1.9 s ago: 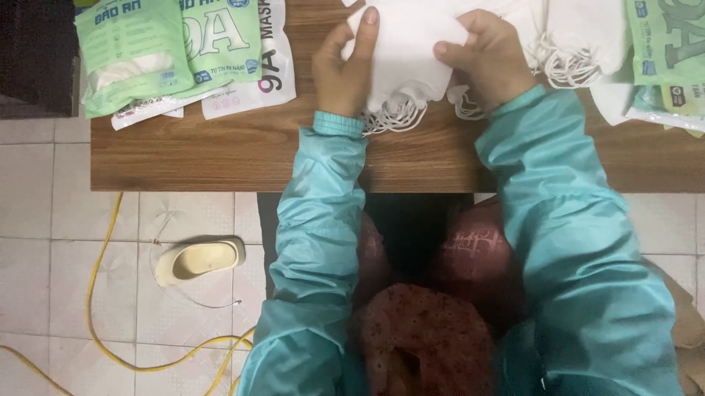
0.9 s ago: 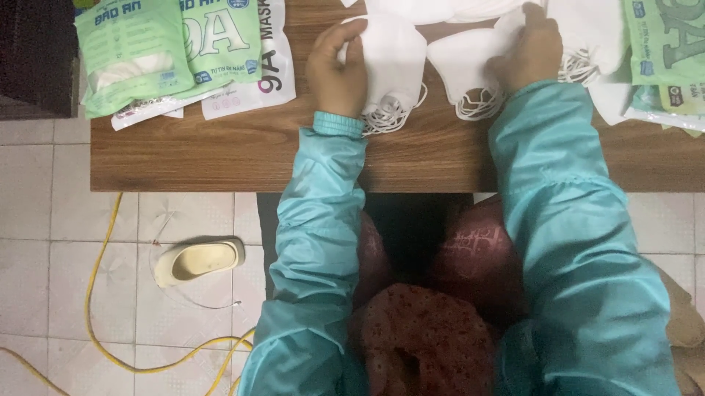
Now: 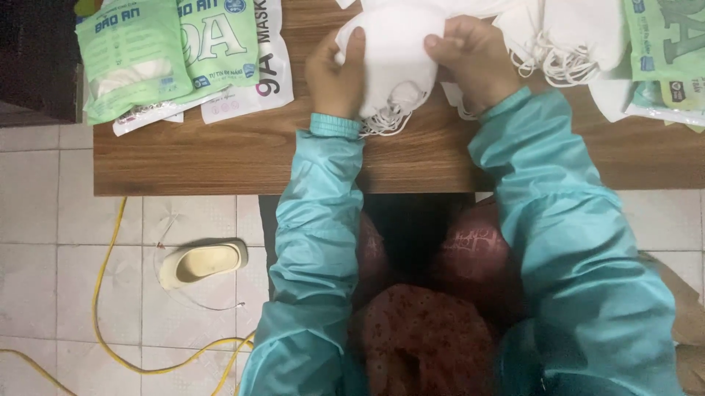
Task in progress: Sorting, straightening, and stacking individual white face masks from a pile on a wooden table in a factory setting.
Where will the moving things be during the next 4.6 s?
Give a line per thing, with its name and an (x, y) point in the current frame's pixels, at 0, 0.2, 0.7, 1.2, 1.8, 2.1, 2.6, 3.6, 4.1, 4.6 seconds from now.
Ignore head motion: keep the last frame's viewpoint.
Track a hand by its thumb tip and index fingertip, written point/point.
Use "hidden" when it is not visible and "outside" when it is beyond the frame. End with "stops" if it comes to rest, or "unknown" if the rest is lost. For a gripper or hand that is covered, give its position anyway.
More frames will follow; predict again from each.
stack of white face masks: (383, 77) (381, 61) (379, 65) (373, 66) (393, 74) (395, 68) (384, 60) (395, 68) (402, 55) (329, 43)
white face mask: hidden (450, 61) (450, 62) (468, 44) (409, 56) (405, 52) hidden hidden hidden hidden
white face mask: hidden hidden hidden (497, 55) (497, 55) (497, 55) (453, 63) (417, 51) hidden hidden
left hand: (358, 34)/(362, 31) (349, 34)/(349, 30) (346, 37)/(346, 35) (348, 35)/(345, 29) (367, 28)/(388, 29) (368, 35)/(373, 23) (335, 32)/(346, 25) (371, 37)/(380, 30) (387, 44)/(389, 29) (271, 40)/(281, 27)
right hand: (432, 43)/(440, 47) (463, 57)/(470, 39) (477, 67)/(478, 47) (486, 43)/(489, 18) (443, 54)/(439, 37) (447, 57)/(440, 48) (469, 77)/(474, 60) (454, 42)/(450, 28) (423, 64)/(422, 45) (371, 133)/(358, 100)

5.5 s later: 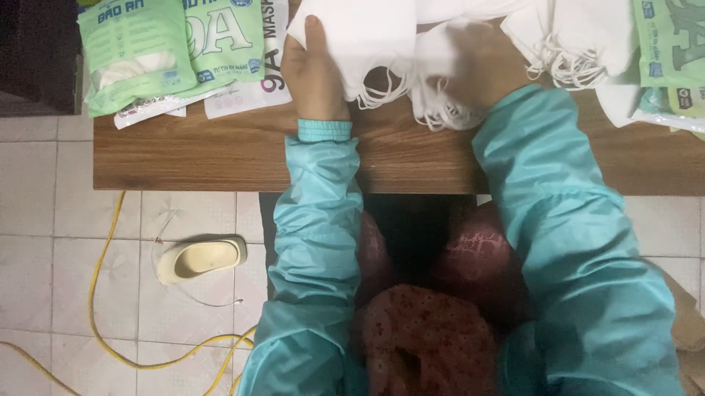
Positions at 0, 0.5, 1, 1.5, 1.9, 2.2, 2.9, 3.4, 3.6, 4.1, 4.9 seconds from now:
stack of white face masks: (361, 40) (373, 47) (384, 49) (378, 52) (386, 55) (394, 71) (392, 55) (393, 54) (393, 53) (389, 58) (400, 66)
pile of white face masks: (454, 68) (481, 63) (476, 75) stops
white face mask: hidden hidden hidden (479, 53) (455, 62) (422, 71) hidden hidden hidden hidden hidden
left hand: (308, 24)/(324, 36) (328, 26)/(331, 16) (353, 32)/(355, 21) (356, 34)/(356, 19) (367, 33)/(366, 19) (386, 41)/(389, 33) (369, 38)/(369, 19) (367, 37)/(369, 26) (366, 37)/(366, 21) (368, 40)/(375, 22) (378, 31)/(375, 40)
right hand: (436, 76)/(448, 24) (478, 73)/(508, 36) (473, 76)/(501, 30) (502, 27)/(506, 10) (481, 24)/(474, 22) (443, 44)/(440, 43) (480, 47)/(499, 18) (472, 66)/(505, 25) (474, 65)/(500, 26) (484, 44)/(486, 27) (476, 69)/(504, 19)

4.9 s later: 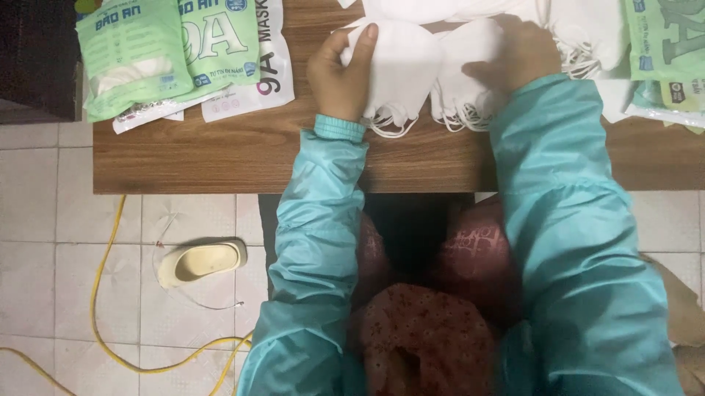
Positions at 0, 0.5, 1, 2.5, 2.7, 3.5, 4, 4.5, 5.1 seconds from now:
stack of white face masks: (394, 66) (391, 63) (383, 64) (376, 72) (371, 67) (391, 62) stops
white face mask: hidden (465, 59) (460, 40) (398, 49) (423, 40) hidden hidden hidden hidden
left hand: (371, 32)/(369, 41) (358, 41)/(357, 24) (351, 39)/(354, 22) (322, 26)/(340, 24) (333, 27)/(344, 25) (345, 31)/(351, 26) (348, 32)/(354, 29) (352, 34)/(358, 33) (354, 33)/(358, 33)
right hand: (472, 67)/(498, 18) (486, 51)/(499, 28) (498, 9)/outside (452, 51)/(448, 45) (469, 33)/(462, 24) (479, 55)/(506, 20) (481, 68)/(519, 6) (492, 46)/(514, 15) (498, 66)/(515, 3)

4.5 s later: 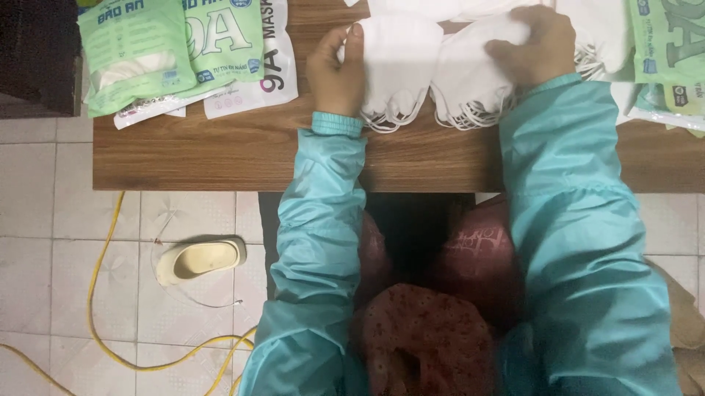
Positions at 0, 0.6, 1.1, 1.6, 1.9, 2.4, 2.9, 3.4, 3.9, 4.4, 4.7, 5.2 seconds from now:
stack of white face masks: (397, 64) (397, 64) (395, 64) (392, 64) (392, 62) (392, 73) (391, 60) (391, 64) (384, 69) (379, 54) (379, 55) (384, 62)
white face mask: hidden hidden (475, 59) (497, 34) (508, 20) (417, 45) hidden hidden hidden hidden hidden hidden
white face mask: hidden hidden hidden hidden hidden hidden hidden (470, 62) (444, 50) hidden hidden hidden
left hand: (355, 31)/(362, 31) (357, 30)/(361, 31) (356, 30)/(361, 31) (352, 31)/(356, 26) (354, 30)/(355, 27) (363, 29)/(368, 24) (354, 31)/(353, 21) (356, 45)/(364, 37) (373, 40)/(371, 32) (345, 34)/(344, 28) (348, 36)/(344, 31) (355, 39)/(351, 36)
right hand: (496, 45)/(517, 15) (500, 66)/(519, 3) (504, 62)/(517, 25) outside outside (467, 19)/outside (467, 55)/(495, 23) (499, 57)/(503, 35) (484, 21)/outside (490, 39)/(498, 20) (475, 71)/(495, 34) (503, 32)/(507, 18)

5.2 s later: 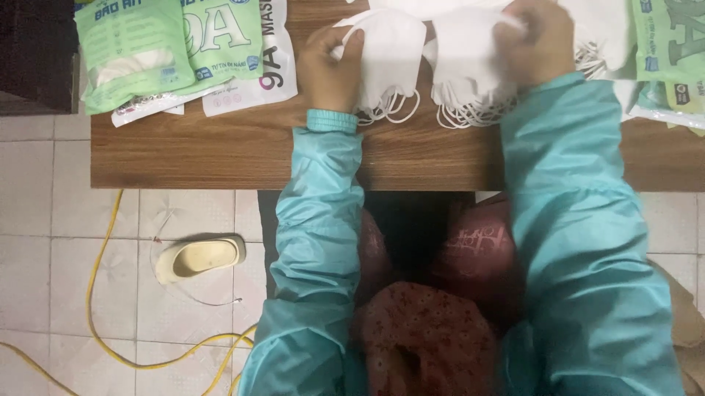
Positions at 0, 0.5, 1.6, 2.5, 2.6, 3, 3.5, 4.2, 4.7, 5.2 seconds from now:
stack of white face masks: (386, 59) (387, 80) (390, 67) (392, 68) (391, 68) (390, 78) (388, 78) (386, 68) (393, 73) (393, 67)
white face mask: (469, 46) (420, 64) hidden hidden hidden hidden hidden hidden hidden hidden
white face mask: hidden hidden (470, 54) (476, 29) (467, 29) (422, 41) (419, 41) (420, 40) (413, 47) (416, 47)
left hand: (357, 35)/(352, 33) (386, 42)/(387, 41) (360, 39)/(360, 37) (361, 40)/(363, 39) (361, 41)/(363, 38) (369, 35)/(369, 31) (366, 33)/(367, 29) (361, 31)/(363, 24) (375, 35)/(375, 18) (395, 43)/outside
right hand: (506, 30)/(510, 15) (457, 41)/(455, 38) (478, 64)/(504, 11) (519, 11)/outside (515, 9)/outside (466, 37)/outside (459, 43)/outside (478, 23)/(478, 15) (447, 37)/(457, 13) (442, 41)/(441, 15)

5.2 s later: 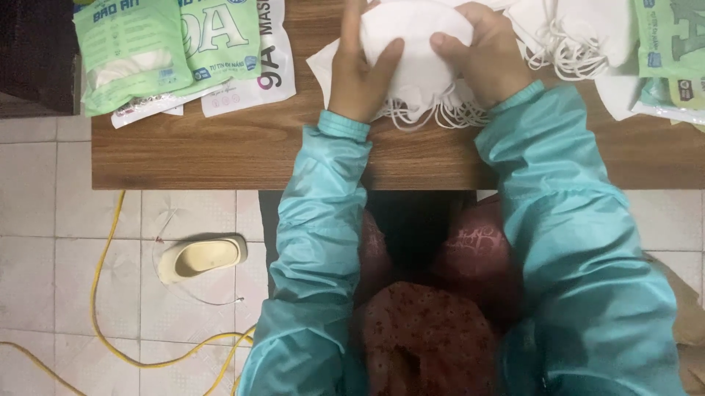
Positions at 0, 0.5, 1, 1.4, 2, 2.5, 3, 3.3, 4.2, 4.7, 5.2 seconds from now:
stack of white face masks: (391, 66) (378, 46) (378, 46) (378, 46) (378, 46) (377, 46) (372, 47) (373, 46) (377, 47) stops
white face mask: hidden hidden hidden hidden hidden hidden hidden hidden (477, 53) (478, 52) (483, 36)
left hand: (393, 42)/outside (348, 32)/(352, 12) (349, 34)/(353, 14) (349, 35)/(353, 14) (348, 35)/(354, 14) (349, 34)/(355, 15) (346, 34)/(351, 13) (345, 34)/(351, 13) (350, 34)/(357, 16) (350, 35)/(356, 16) (362, 34)/(365, 19)
right hand: (441, 40)/(439, 13) (477, 61)/(487, 24) (474, 71)/(487, 36) (482, 66)/(491, 41) (480, 66)/(493, 23) (491, 62)/(494, 42) (454, 71)/(478, 54) (448, 98)/(468, 58) (467, 82)/(462, 61) (460, 80)/(465, 59) (481, 46)/(487, 10)

